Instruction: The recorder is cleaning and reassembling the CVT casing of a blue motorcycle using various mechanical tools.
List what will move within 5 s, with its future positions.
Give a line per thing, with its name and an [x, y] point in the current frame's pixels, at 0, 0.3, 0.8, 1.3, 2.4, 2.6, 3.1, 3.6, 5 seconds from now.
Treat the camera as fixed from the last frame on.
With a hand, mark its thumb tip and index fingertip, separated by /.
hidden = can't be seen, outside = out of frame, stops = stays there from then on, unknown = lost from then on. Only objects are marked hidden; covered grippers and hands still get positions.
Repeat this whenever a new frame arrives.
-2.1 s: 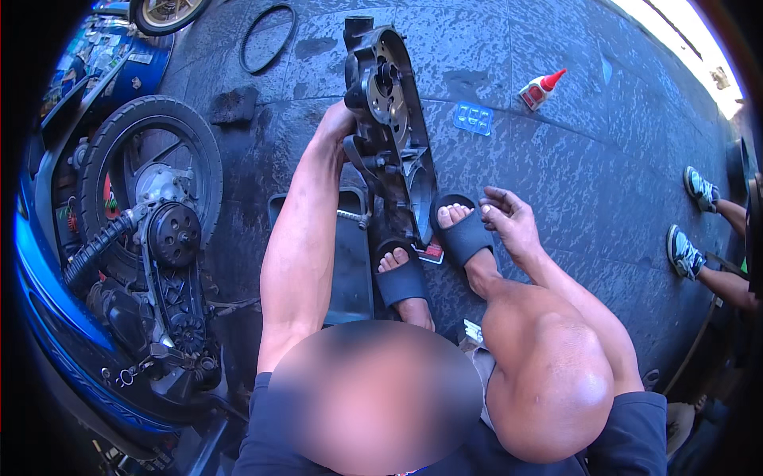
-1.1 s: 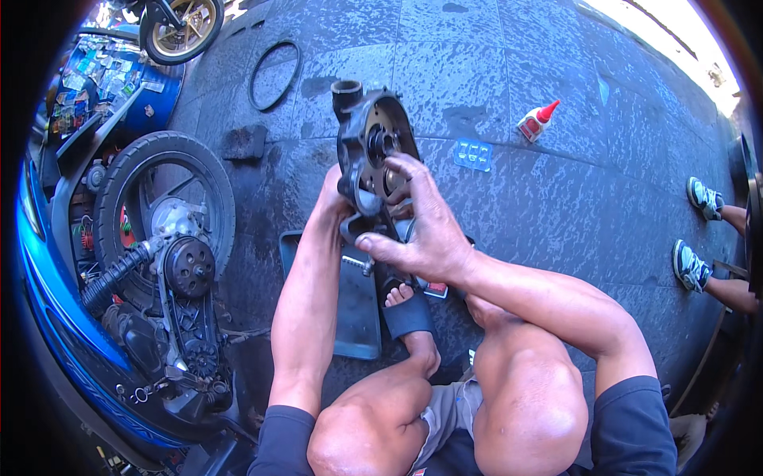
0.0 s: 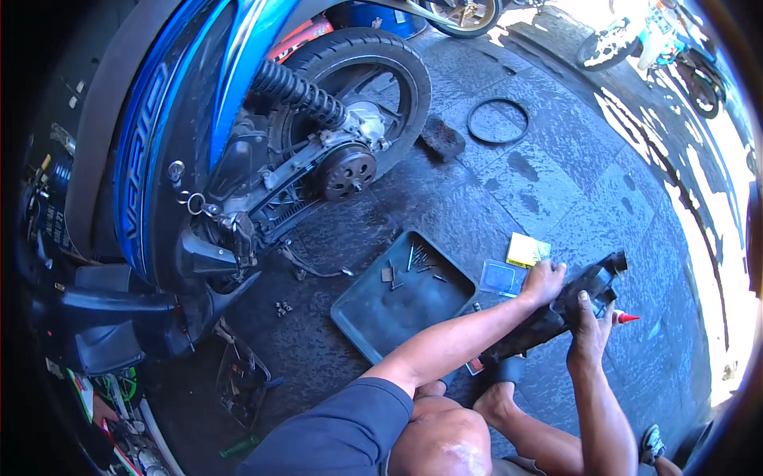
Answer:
CVT cover with kick-start lever: [558, 312] [549, 312] [538, 307] [539, 302] [525, 283] [518, 288] [510, 283] [533, 304] [429, 320]
left hand: [560, 267]/[551, 277] [491, 308]/[477, 310] [483, 290]/[486, 309] [467, 300]/[468, 318] [533, 251]/[543, 259] [508, 235]/[527, 239] [469, 220]/[506, 223] [469, 235]/[508, 234] unknown
right hand: [584, 297]/[599, 288] [595, 291]/[605, 280] [564, 290]/[578, 279] [542, 301]/[565, 289] [556, 320]/[553, 315] [562, 338]/[542, 334] [588, 345]/[571, 322] [617, 373]/[611, 338] [603, 289]/[573, 246]

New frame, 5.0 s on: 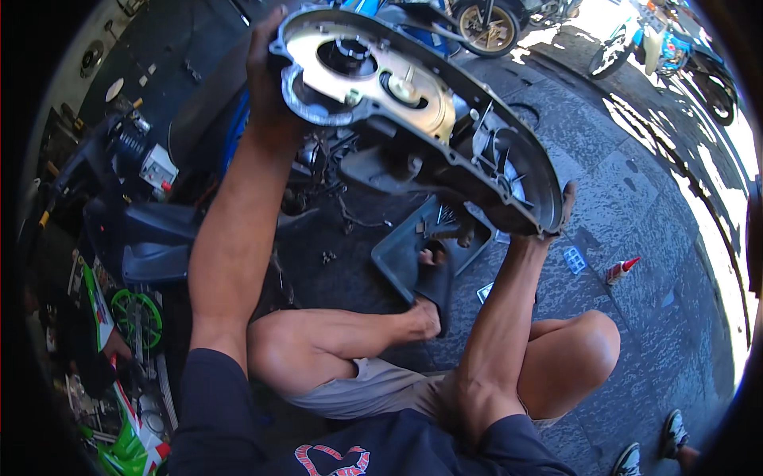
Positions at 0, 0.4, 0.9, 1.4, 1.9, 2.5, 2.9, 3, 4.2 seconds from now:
CVT cover with kick-start lever: [429, 125] [402, 134] [434, 157] [434, 198] [394, 192] [389, 183] [382, 172] stops
left hand: [267, 19]/[329, 10] [240, 45]/[285, 35] [305, 128]/[335, 112] [358, 195]/[367, 184] [319, 218]/[328, 210] [317, 214]/[325, 212] [309, 215]/[321, 211] [310, 216]/[320, 213] [332, 210]/[335, 215]
right hand: [572, 184]/[539, 152] [555, 184]/[521, 150] [597, 192]/[577, 157] [529, 193]/[516, 183] [471, 161]/[455, 157] [459, 146]/[446, 149] [444, 130]/[432, 134] [443, 131]/[431, 135] [445, 121]/[435, 126]

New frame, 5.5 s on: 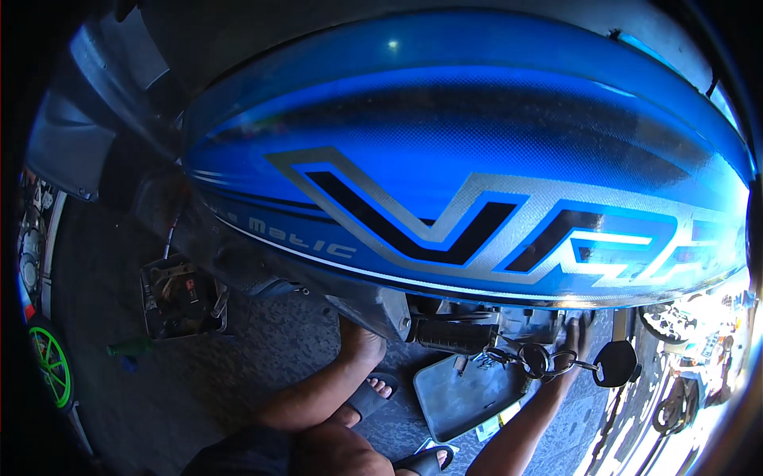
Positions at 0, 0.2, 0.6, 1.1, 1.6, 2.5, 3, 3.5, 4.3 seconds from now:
CVT cover with kick-start lever: [507, 325] [497, 319] [495, 322] [481, 316] [485, 313] [468, 300] [473, 298] [492, 300] [500, 297]
left hand: [363, 296]/[374, 284] [376, 301]/[377, 286] [375, 302]/[378, 286] [365, 298]/[372, 282] [363, 297]/[368, 275] [332, 265]/[339, 252] [303, 261]/[317, 243] [306, 258]/[325, 247] [302, 250]/[325, 235]
right hand: [584, 324]/[588, 311] [518, 349]/[531, 309] [493, 349]/[490, 313] [483, 340]/[475, 309] [555, 335]/[573, 314] [555, 319]/[541, 302] [542, 318]/[532, 295] [543, 314]/[530, 291] [561, 335]/[561, 320]

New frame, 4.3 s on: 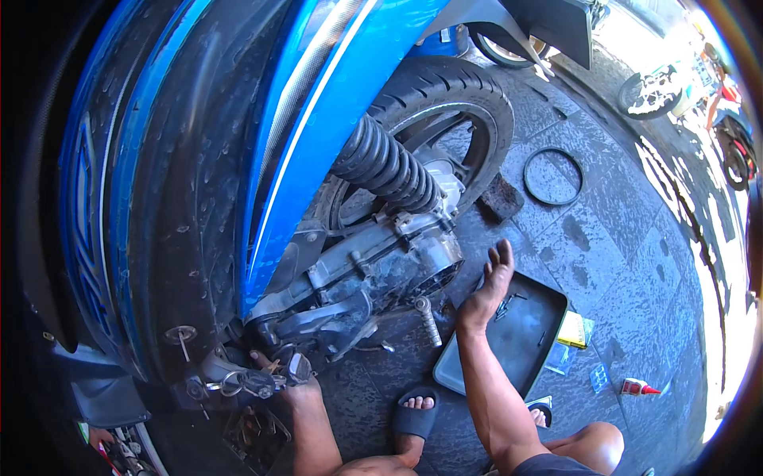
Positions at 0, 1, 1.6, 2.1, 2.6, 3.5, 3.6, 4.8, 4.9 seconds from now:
long silver bolt: hidden [481, 305] [373, 337] [375, 337] [366, 330] hidden hidden hidden hidden
small dark blue hand tool: hidden hidden [296, 441] [296, 441] [296, 441] [296, 441] [295, 441] [346, 411] [341, 406]
left hand: [254, 359]/[268, 336] [347, 382]/[350, 382] [354, 381]/[361, 383] [354, 393]/[360, 396] outside [306, 447]/[300, 446] [301, 443]/[295, 444] [340, 402]/[342, 399] [340, 402]/[344, 401]
right hand: [497, 251]/[498, 230] [482, 318]/[490, 319] [391, 358]/[397, 353] [388, 358]/[395, 356] [373, 341]/[380, 344] [640, 366]/[641, 364] [641, 368]/[642, 366] [355, 428]/[355, 424] [357, 426]/[359, 423]

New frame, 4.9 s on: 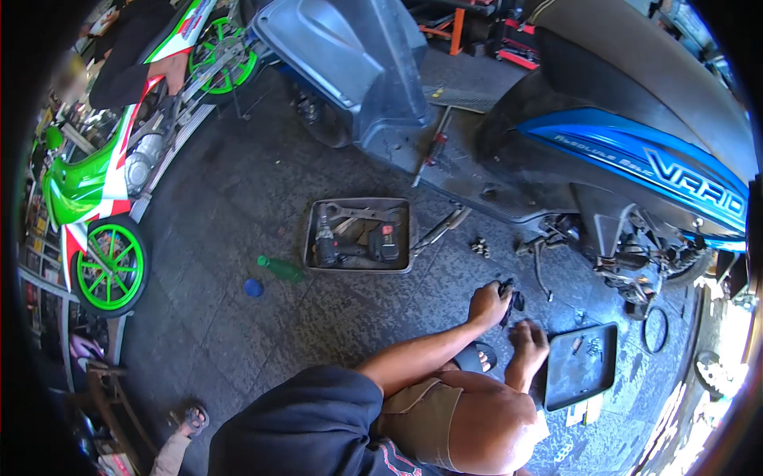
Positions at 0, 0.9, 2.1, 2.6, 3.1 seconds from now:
small dark blue hand tool: [510, 297] [489, 320] hidden hidden hidden
left hand: [517, 294]/[507, 296] [493, 315]/[482, 319] outside unknown
right hand: [526, 321]/[521, 321] [485, 329]/[486, 326] [646, 392]/[648, 386] [720, 304]/[729, 286] [721, 305]/[740, 274]

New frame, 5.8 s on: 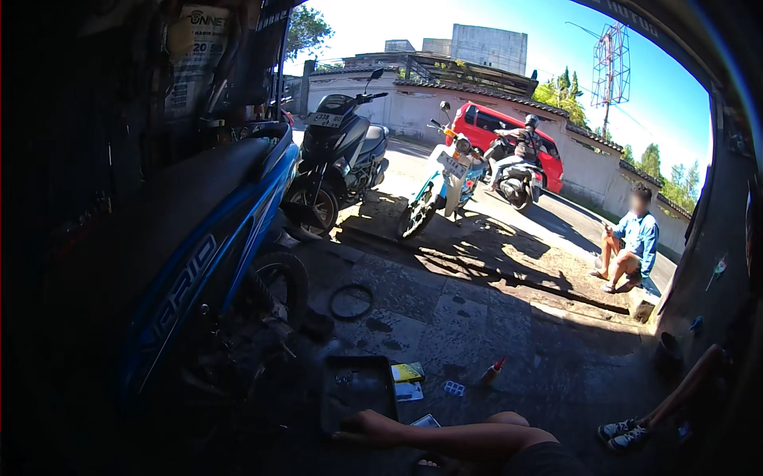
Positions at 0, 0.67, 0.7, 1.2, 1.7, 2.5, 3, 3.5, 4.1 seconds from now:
T-handle socket wrench: [348, 436] [366, 432] [367, 434] [319, 420] [303, 413] [307, 416] [300, 414] stops
right hand: [336, 440]/[340, 436] [408, 429]/[412, 443] [410, 432]/[412, 444] [365, 444]/[361, 441] [346, 439]/[343, 433] [358, 465]/[346, 451] [356, 449]/[353, 441] [355, 469]/[346, 457] [355, 473]/[339, 457]

